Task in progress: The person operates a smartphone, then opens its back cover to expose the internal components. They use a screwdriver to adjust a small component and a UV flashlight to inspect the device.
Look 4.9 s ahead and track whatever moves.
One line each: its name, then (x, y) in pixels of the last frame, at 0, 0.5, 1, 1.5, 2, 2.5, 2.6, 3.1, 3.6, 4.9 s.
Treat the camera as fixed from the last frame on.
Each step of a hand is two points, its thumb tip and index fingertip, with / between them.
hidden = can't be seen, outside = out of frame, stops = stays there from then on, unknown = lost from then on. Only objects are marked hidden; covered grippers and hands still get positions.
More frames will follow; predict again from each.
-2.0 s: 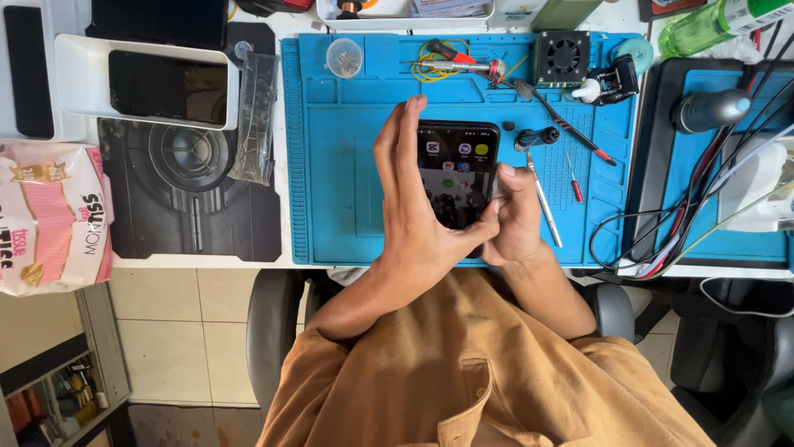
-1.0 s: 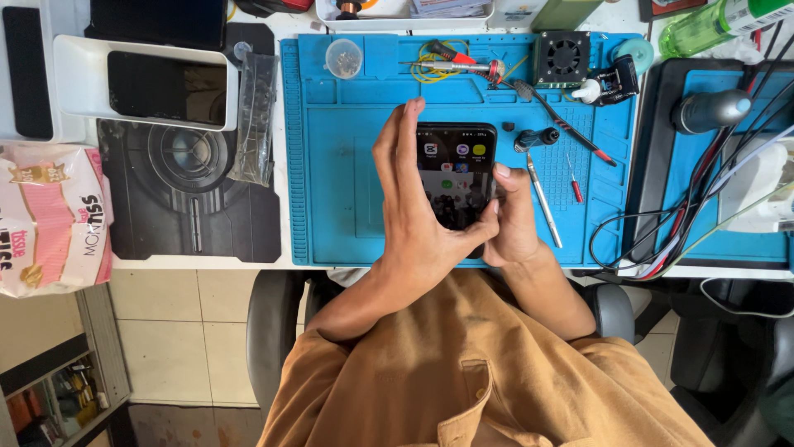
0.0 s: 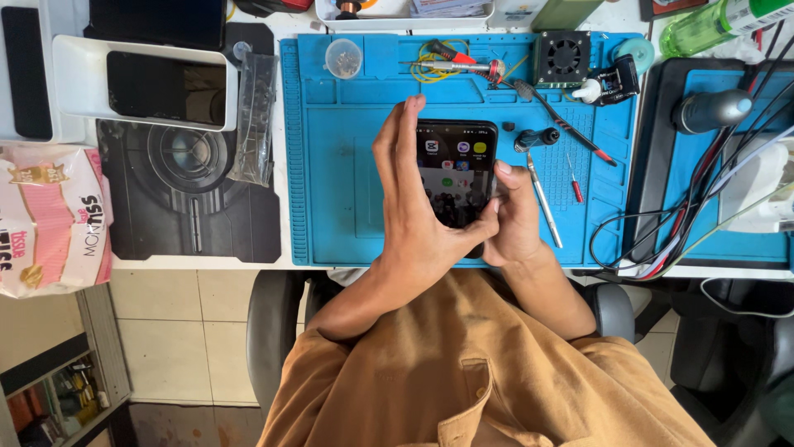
left hand: (494, 199)/(410, 109) (493, 195)/(400, 107) (494, 196)/(401, 109) (494, 197)/(401, 110) (453, 174)/(411, 97) (394, 137)/(424, 111) (395, 137)/(424, 116) (398, 137)/(425, 112) (403, 139)/(430, 117) (399, 143)/(426, 123)
right hand: (504, 162)/(448, 155) (498, 173)/(442, 163) (499, 173)/(443, 161) (497, 174)/(442, 161) (504, 166)/(430, 163) (499, 154)/(416, 170) stops

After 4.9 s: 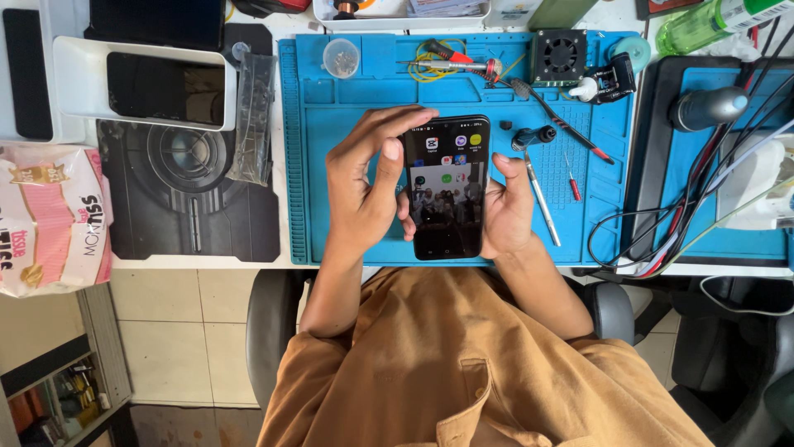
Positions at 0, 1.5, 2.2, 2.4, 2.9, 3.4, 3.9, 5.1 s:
black smartphone: (448, 187) (453, 165) (470, 201) (471, 203) (479, 202) (462, 193) stops
left hand: (397, 140)/(425, 120) (476, 196)/(442, 98) (495, 228)/(451, 156) (498, 227)/(465, 162) (505, 225)/(478, 164) (494, 216)/(461, 156) (496, 216)/(465, 160) (493, 216)/(473, 170)
right hand: (504, 151)/(411, 164) (507, 157)/(442, 127) (513, 191)/(494, 166) (515, 196)/(495, 168) (526, 199)/(493, 157) (513, 189)/(486, 151) (514, 192)/(486, 156) (504, 184)/(479, 158)

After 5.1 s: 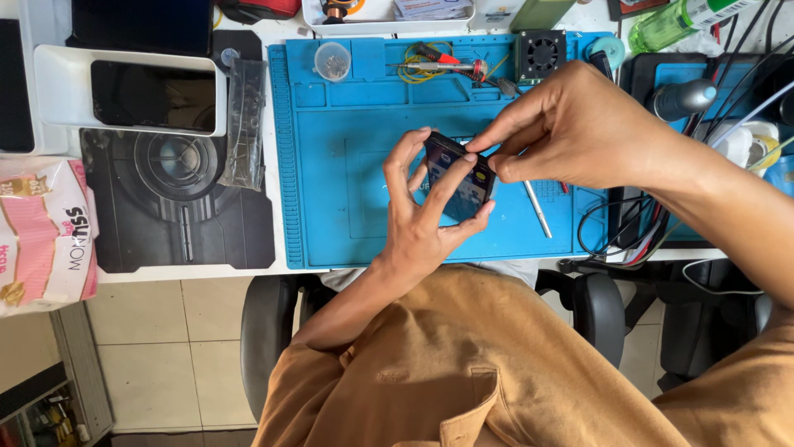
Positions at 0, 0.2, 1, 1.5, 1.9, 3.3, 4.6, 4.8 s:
black smartphone: (459, 179) (460, 179) (443, 170) (440, 175) (439, 173) (438, 168) stops
left hand: (491, 205)/(471, 159) (492, 204)/(473, 159) (465, 185)/(438, 137) (455, 148)/(430, 132) (454, 148)/(429, 133) (454, 139)/(429, 124) stops
right hand: (502, 170)/(476, 146) (504, 174)/(484, 151) (469, 162)/(458, 124) (465, 163)/(453, 124) (463, 174)/(450, 124) (472, 183)/(467, 143) (469, 180)/(465, 152) (473, 180)/(469, 154)

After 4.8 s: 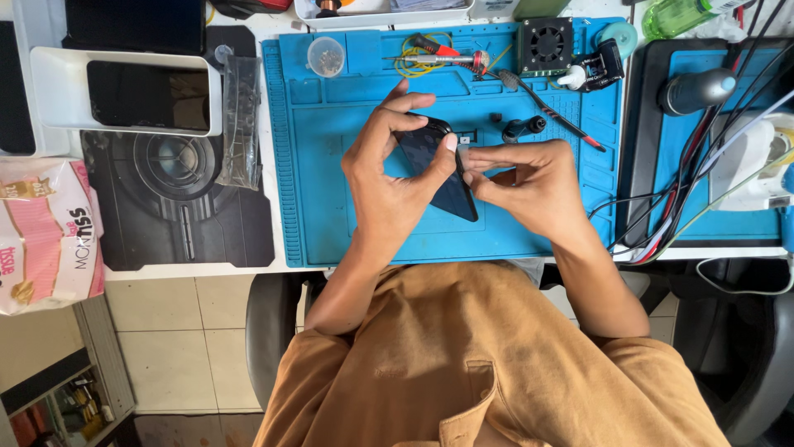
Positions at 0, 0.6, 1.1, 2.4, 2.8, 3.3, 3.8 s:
right hand: (474, 180)/(469, 153) (468, 182)/(466, 163) (443, 200)/(465, 151) (480, 176)/(476, 162) (458, 200)/(473, 170) (457, 201)/(471, 174) (447, 212)/(467, 173)

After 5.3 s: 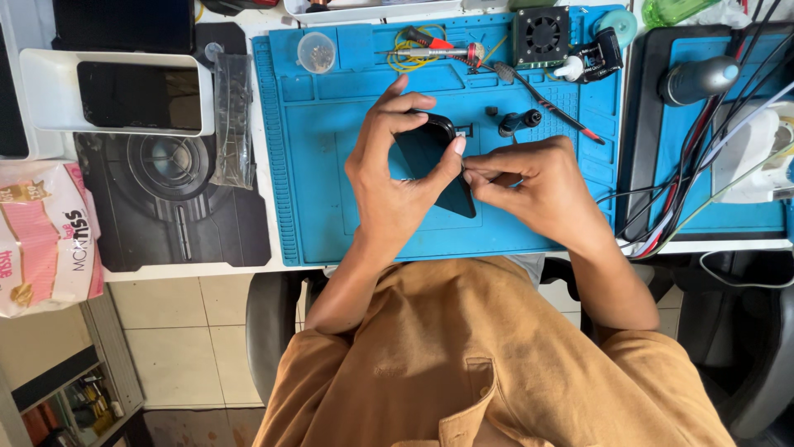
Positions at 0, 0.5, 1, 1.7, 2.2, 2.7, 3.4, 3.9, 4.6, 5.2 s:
black smartphone: (434, 164) (435, 163) (430, 160) (432, 156) (430, 153) (429, 153) (430, 153) (431, 153) (431, 156) (413, 164)
left hand: (458, 140)/(420, 124) (459, 140)/(419, 124) (454, 136)/(418, 120) (445, 124)/(410, 109) (442, 121)/(407, 105) (442, 121)/(407, 105) (442, 118)/(405, 103) (443, 118)/(409, 103) (441, 119)/(406, 104) (391, 142)/(359, 125)
right hand: (474, 178)/(467, 161) (467, 191)/(468, 168) (470, 208)/(462, 166) (476, 183)/(464, 141) (459, 148)/(458, 129) (459, 148)/(458, 134) (456, 159)/(453, 134) (458, 154)/(457, 135) (461, 149)/(460, 131) (491, 124)/(491, 109)

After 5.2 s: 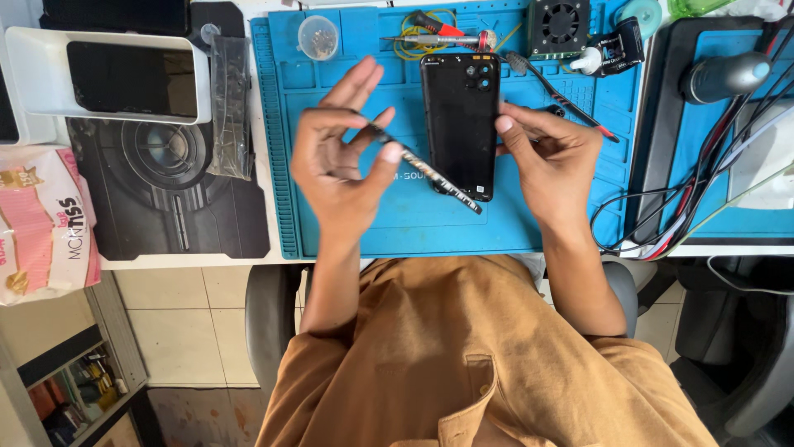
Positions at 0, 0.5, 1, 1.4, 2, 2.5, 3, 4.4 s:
black smartphone: (418, 164) (322, 185) (331, 166) (334, 168) (339, 210) (361, 198) (361, 202) (373, 199)
phone back cover: (462, 125) (449, 160) (463, 174) (467, 159) (456, 161) stops
left hand: (396, 140)/(362, 122) (253, 146)/(252, 120) (282, 143)/(271, 128) (295, 163)/(277, 147) (320, 252)/(295, 196) (345, 246)/(325, 195) (348, 251)/(347, 210) (518, 221)/(518, 215)
right hand: (502, 122)/(502, 106) (492, 139)/(485, 115) (490, 147)/(484, 132) (501, 140)/(503, 115) (477, 227)/(471, 216) (475, 232)/(466, 224) (476, 209)/(475, 200) (546, 206)/(557, 183)

